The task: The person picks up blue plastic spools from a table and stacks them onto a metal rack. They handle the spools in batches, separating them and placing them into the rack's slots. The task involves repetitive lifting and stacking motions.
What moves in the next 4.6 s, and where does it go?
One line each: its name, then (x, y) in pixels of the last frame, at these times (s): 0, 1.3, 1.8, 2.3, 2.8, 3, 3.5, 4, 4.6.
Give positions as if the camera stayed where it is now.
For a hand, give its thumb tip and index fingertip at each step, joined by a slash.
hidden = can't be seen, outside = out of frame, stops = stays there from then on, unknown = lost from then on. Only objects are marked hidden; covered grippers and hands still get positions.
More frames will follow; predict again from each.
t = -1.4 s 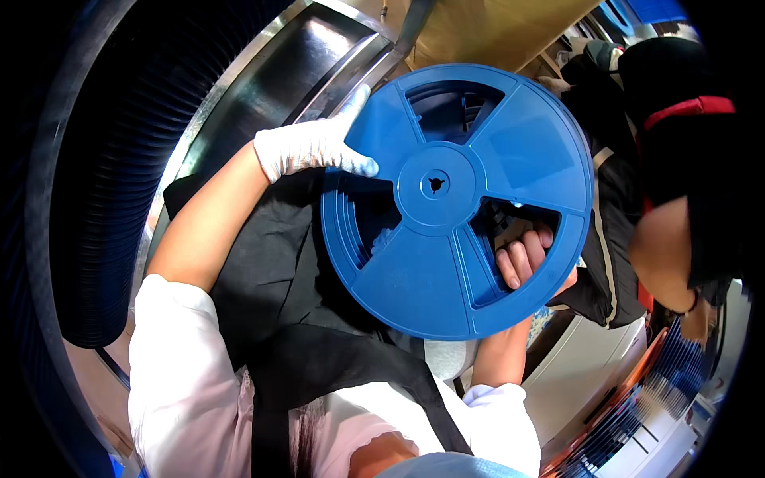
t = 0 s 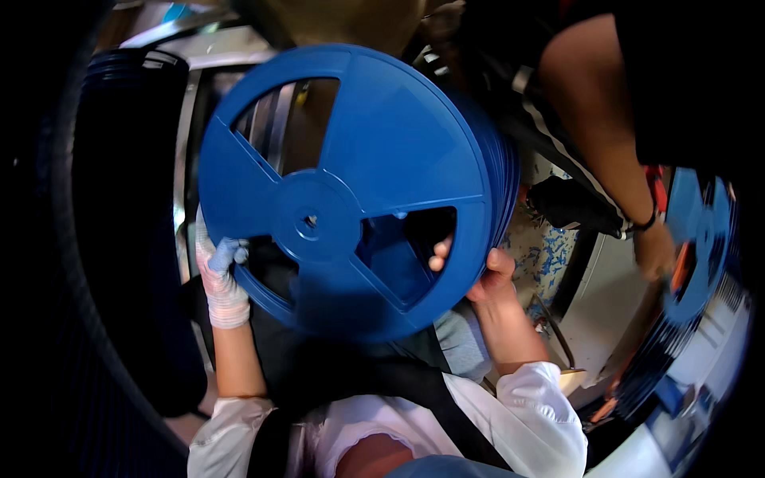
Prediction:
stack of blue plastic spool discs: (412, 215) hidden (495, 294) (502, 285) (522, 293) (545, 288) (508, 131) (430, 74) (450, 73)
single blue plastic spool disc: (341, 195) (614, 281) (737, 233) (714, 192) (718, 195) (718, 195) (718, 195) hidden hidden
left hand: (236, 235)/(215, 199) (532, 236)/(522, 198) (727, 205)/(720, 188) (699, 168)/(694, 159) (709, 193)/(700, 178) (651, 194)/(624, 174) (355, 132)/(346, 133) (330, 100)/(323, 81) (416, 100)/(391, 91)
right hand: (494, 247)/(454, 234) (532, 336)/(505, 336) (506, 324)/(477, 326) (493, 322)/(474, 315) (519, 325)/(499, 321) (548, 310)/(522, 294) (552, 207)/(519, 201) (523, 92)/(500, 103) (495, 86)/(469, 85)

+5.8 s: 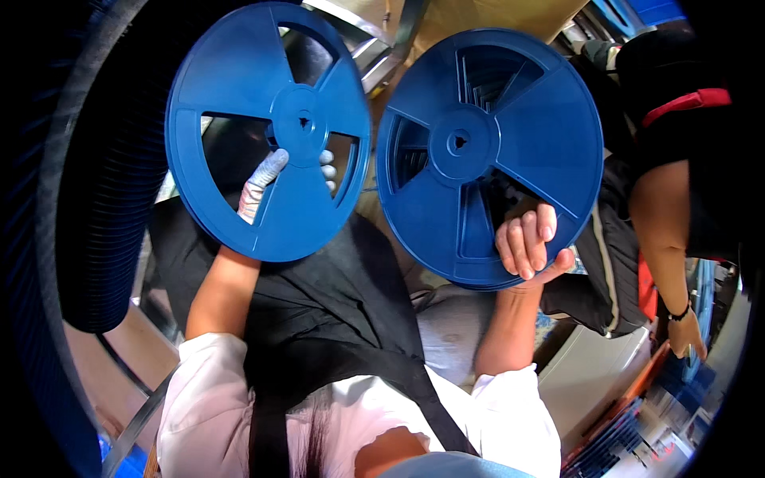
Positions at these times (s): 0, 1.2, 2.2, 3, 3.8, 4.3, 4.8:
stack of blue plastic spool discs: (488, 158) (489, 199) (461, 154) (444, 133) (462, 139) (412, 147) (489, 208)
small batch of blue plastic spools: (273, 131) (321, 147) (322, 150) (313, 145) (262, 135) (285, 157) (295, 41)
left hand: (280, 147)/(322, 145) (314, 175)/(369, 171) (343, 175)/(336, 152) (375, 200)/(375, 167) (303, 164)/(299, 140) (378, 195)/(376, 171) (330, 62)/(330, 48)
right hand: (568, 256)/(550, 233) (532, 230)/(507, 205) (570, 245)/(540, 240) (421, 283)/(401, 246) (583, 237)/(557, 231) (334, 314)/(334, 242) (450, 225)/(432, 216)

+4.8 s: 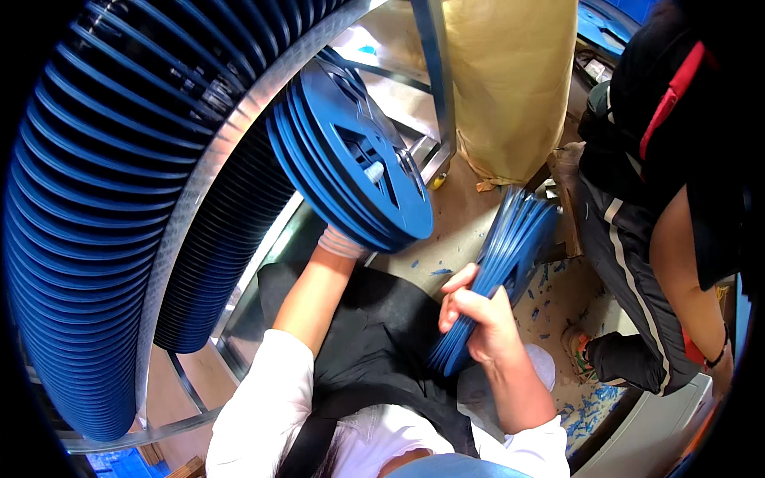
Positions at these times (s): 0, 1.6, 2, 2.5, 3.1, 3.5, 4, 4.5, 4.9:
stack of blue plastic spool discs: (496, 277) (481, 278) (474, 278) (469, 276) (469, 279) (464, 280) (466, 285) (458, 288) (457, 287)
small batch of blue plastic spools: (351, 155) (381, 134) (392, 129) (373, 113) (380, 109) (414, 89) (426, 90) (409, 87) (404, 97)
left hand: (378, 170)/(379, 158) (411, 154)/(416, 149) (393, 133)/(410, 135) (394, 125)/(393, 124) (396, 119)/(398, 112) (409, 93)/(410, 94) (432, 98)/(400, 94) (418, 97)/(395, 92) (409, 98)/(405, 90)
right hand: (459, 293)/(451, 287) (439, 325)/(440, 323) (435, 324)/(436, 322) (430, 318)/(430, 318) (428, 313)/(428, 315) (429, 311)/(431, 312) (427, 311)/(429, 310) stops

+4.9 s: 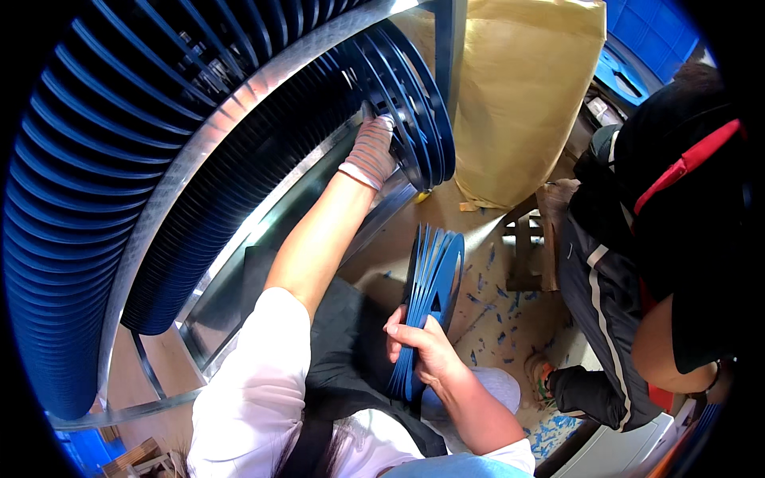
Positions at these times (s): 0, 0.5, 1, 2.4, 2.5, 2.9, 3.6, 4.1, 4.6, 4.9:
stack of blue plastic spool discs: (427, 308) (418, 309) (425, 310) (424, 306) (425, 306) (432, 310) (436, 310) (432, 312) (447, 311) (437, 310)
small batch of blue plastic spools: (398, 105) (403, 106) (365, 118) (393, 97) (395, 96) (400, 96) (409, 104) (417, 109) stops
left hand: (403, 106)/(399, 97) (412, 112)/(397, 99) (374, 124)/(381, 121) (372, 95)/(376, 104) (373, 88)/(353, 91) (389, 81)/(359, 43) (399, 79)/(416, 66) (435, 87)/(413, 74) (413, 76)/(408, 48) (353, 102)/(334, 97)

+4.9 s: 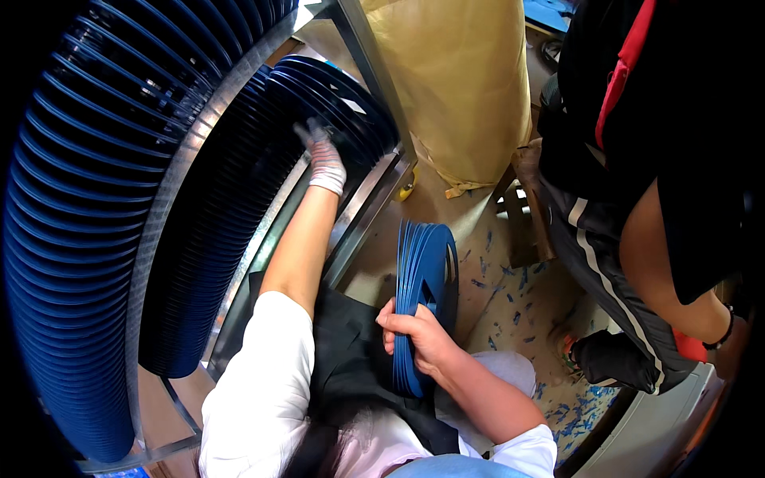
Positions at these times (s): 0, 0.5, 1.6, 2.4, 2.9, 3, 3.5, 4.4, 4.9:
single blue plastic spool: hidden hidden hidden hidden hidden hidden hidden (334, 149) (343, 166)
left hand: (316, 121)/(302, 120) (382, 129)/(367, 93) (354, 90)/(317, 69) (329, 120)/(352, 119) (337, 120)/(359, 120) (332, 114)/(363, 114) (342, 115)/(363, 117) (349, 161)/(356, 164) (347, 175)/(357, 179)

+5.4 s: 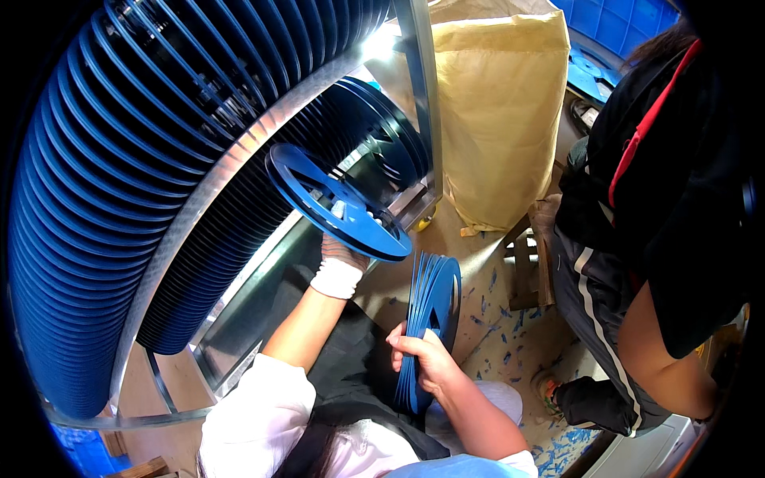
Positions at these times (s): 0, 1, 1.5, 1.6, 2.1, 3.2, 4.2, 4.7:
stack of blue plastic spool discs: (429, 329) (450, 267) (473, 290) (476, 289) (476, 286) (470, 291) (476, 297) (466, 287)
single blue plastic spool: (338, 203) (385, 257) (451, 286) (454, 286) (456, 284) (448, 289) (456, 295) (440, 295)
left hand: (339, 203)/(356, 206) (387, 289)/(371, 272) (394, 140)/(386, 139) (407, 126)/(397, 128) (440, 153)/(426, 149) (456, 176)/(439, 167) (376, 150)/(369, 158) (438, 313)/(431, 293)
right hand: (395, 339)/(394, 338) (413, 307)/(397, 275) (447, 321)/(441, 305) (454, 322)/(449, 306) (457, 321)/(450, 308) (450, 321)/(444, 309) (460, 335)/(448, 316) (454, 351)/(435, 327)

